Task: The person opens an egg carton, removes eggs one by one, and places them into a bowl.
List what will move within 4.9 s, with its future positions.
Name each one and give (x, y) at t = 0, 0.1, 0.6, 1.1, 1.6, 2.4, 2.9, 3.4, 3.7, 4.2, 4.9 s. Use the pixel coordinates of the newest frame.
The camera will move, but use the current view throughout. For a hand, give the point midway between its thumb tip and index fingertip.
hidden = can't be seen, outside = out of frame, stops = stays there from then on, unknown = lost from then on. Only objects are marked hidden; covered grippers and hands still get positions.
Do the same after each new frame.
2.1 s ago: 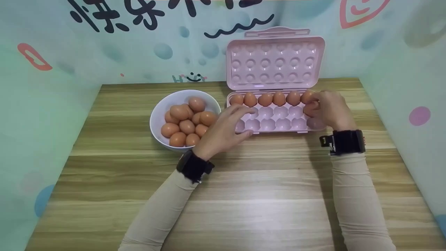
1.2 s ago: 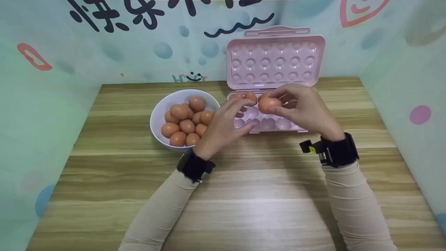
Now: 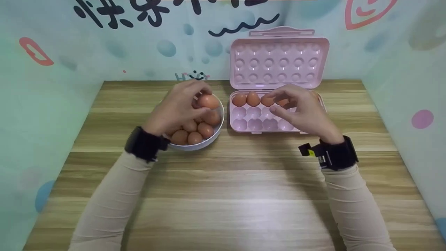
brown egg: (208, 102) (201, 104) (193, 110) (194, 113) (196, 115) hidden hidden hidden hidden hidden hidden
brown egg: (239, 100) (239, 100) (239, 100) (239, 100) (239, 100) (239, 100) (239, 100) (237, 99) (237, 100) (237, 98) (250, 106)
left hand: (209, 98) (203, 100) (194, 106) (198, 109) (200, 110) (219, 101) (228, 108) (228, 110) (227, 111) (227, 109) (231, 107)
right hand: (267, 99) (267, 98) (268, 98) (268, 100) (267, 100) (253, 91) (240, 93) (236, 99) (237, 99) (234, 95) (248, 100)

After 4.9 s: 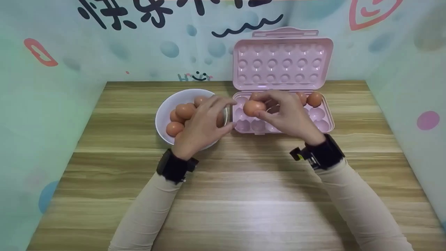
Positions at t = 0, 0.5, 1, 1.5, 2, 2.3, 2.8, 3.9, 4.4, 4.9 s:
brown egg: (254, 108) (249, 122) (233, 117) (195, 117) (183, 122) stops
left hand: (235, 108) (248, 117) (234, 112) (197, 110) (183, 117) (181, 119) (182, 120) (234, 117) (240, 122) (241, 122)
right hand: (252, 102) (250, 115) (253, 114) (259, 109) (261, 109) (262, 109) (261, 109) (259, 91) (251, 96) (253, 98)

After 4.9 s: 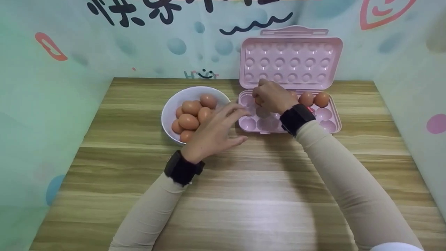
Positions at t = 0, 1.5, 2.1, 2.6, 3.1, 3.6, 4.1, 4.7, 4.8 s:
brown egg: (260, 100) (265, 109) (257, 123) (236, 116) (211, 120) (207, 128) (214, 130) stops
left hand: (247, 121) (247, 112) (254, 118) (235, 111) (211, 113) (207, 122) (216, 124) (221, 121) (227, 118)
right hand: (259, 97) (264, 103) (256, 116) (262, 111) (268, 107) (268, 108) (268, 108) (274, 101) (276, 99)

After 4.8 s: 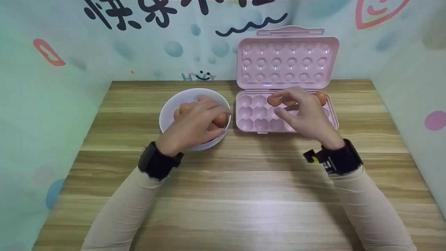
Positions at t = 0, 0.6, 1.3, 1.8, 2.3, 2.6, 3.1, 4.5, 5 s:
brown egg: (275, 100) (275, 100) (273, 100) (273, 100) (275, 95) (273, 104) (264, 120) (192, 104) (173, 111)
left hand: (224, 119) (257, 119) (258, 120) (258, 120) (256, 112) (256, 110) (262, 114) (193, 99) (173, 106)
right hand: (273, 99) (272, 96) (274, 102) (273, 100) (271, 91) (269, 99) (265, 114) stops

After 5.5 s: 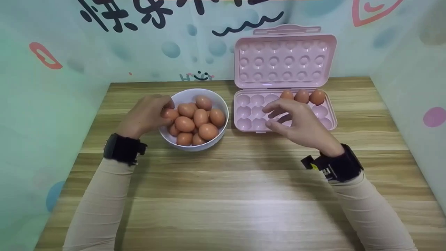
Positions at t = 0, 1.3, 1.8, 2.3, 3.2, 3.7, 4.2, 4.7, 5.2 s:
brown egg: (286, 96) (286, 96) (286, 97) (284, 97) (285, 93) (273, 112) (263, 124) (254, 122) (208, 94)
left hand: (170, 110) (211, 108) (242, 118) (257, 127) (255, 122) (257, 115) (261, 119) (255, 116) (211, 92)
right hand: (265, 113) (292, 91) (285, 93) (283, 98) (283, 91) (274, 108) (263, 119) (264, 118) (275, 110)

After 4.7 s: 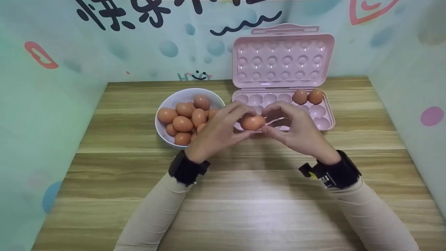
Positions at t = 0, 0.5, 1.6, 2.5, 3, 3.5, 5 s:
brown egg: (252, 122) (206, 94) (184, 97) stops
left hand: (253, 116) (209, 91) (186, 91) (197, 90) (232, 103) (248, 117) (255, 122)
right hand: (262, 117) (273, 110) (274, 111) (292, 95) (300, 85) (295, 91) (296, 91)

